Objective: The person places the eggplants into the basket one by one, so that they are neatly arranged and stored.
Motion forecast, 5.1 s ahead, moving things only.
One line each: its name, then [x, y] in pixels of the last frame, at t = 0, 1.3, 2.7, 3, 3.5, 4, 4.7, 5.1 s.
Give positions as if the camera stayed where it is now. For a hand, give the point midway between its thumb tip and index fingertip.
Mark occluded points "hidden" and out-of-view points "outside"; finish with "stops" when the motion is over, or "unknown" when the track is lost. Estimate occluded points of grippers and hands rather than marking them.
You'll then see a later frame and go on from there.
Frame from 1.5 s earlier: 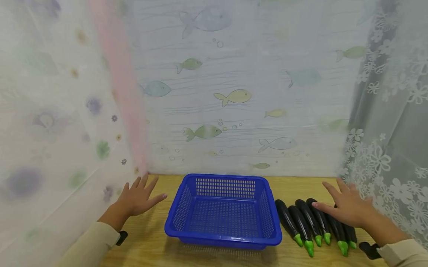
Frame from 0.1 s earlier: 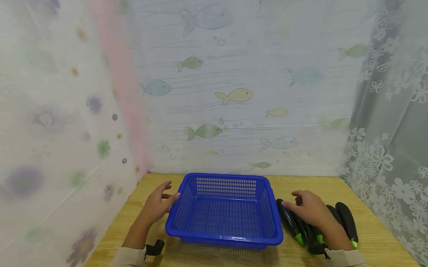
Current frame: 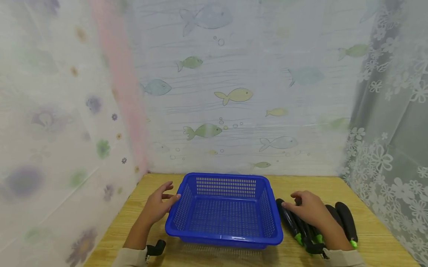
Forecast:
dark purple eggplant with small green stem: [346, 221] [346, 221] [346, 221] [349, 222] [353, 221] [350, 210] [329, 201] [315, 194]
right hand: [284, 200] [282, 212] [348, 213] [347, 217] [353, 214] [351, 200] [331, 189] [316, 183]

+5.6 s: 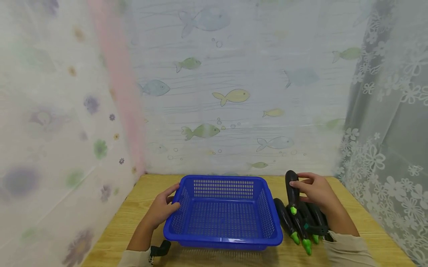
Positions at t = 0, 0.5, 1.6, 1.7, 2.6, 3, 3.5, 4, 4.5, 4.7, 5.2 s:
dark purple eggplant with small green stem: [292, 190] [275, 188] [246, 192] [244, 192] [226, 195] [217, 201] [209, 206] [204, 209] [200, 212] [198, 213] [195, 214]
right hand: [291, 178] [274, 178] [243, 181] [242, 181] [224, 184] [216, 190] [208, 196] [203, 202] [198, 203] stops

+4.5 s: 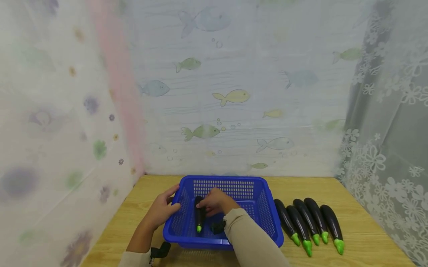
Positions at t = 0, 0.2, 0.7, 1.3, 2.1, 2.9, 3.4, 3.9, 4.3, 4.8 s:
dark purple eggplant with small green stem: [200, 213] [198, 214] [195, 215] [190, 215] stops
right hand: [198, 204] [196, 207] [196, 205] [194, 203] [203, 190] [223, 182] [244, 179] [264, 181] [281, 183] [302, 183]

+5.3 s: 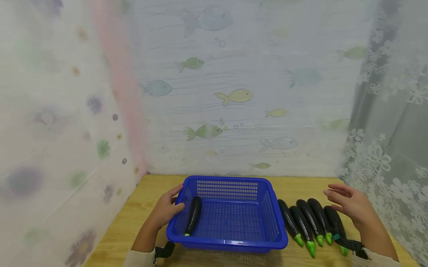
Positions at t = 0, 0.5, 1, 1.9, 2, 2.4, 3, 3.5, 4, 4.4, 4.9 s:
dark purple eggplant with large green stem: [336, 226] [336, 226] [336, 226] [336, 226] [336, 226] [336, 226] [336, 220] [334, 213] [329, 208] [320, 205] [308, 198]
right hand: [324, 188] [334, 197] [333, 207] [331, 212] [331, 212] [330, 212] [332, 206] [333, 198] [327, 192] [320, 187] [307, 179]

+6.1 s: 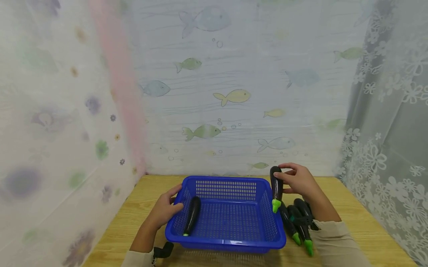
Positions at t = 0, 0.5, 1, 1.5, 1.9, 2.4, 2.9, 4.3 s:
dark purple eggplant with large green stem: [277, 187] [265, 188] [252, 190] [240, 194] [234, 201] [228, 208] [219, 212] [211, 219]
right hand: [274, 170] [262, 171] [248, 174] [236, 178] [230, 185] [226, 193] [218, 196] [212, 205]

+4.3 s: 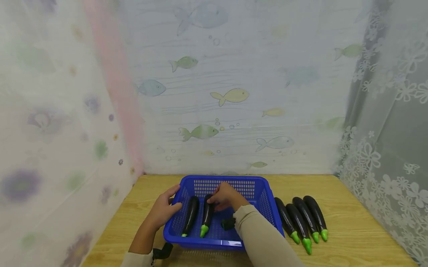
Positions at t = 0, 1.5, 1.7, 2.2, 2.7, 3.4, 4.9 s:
right hand: [209, 200] [209, 192] [208, 190] [207, 186] [212, 183] [225, 183] [266, 179]

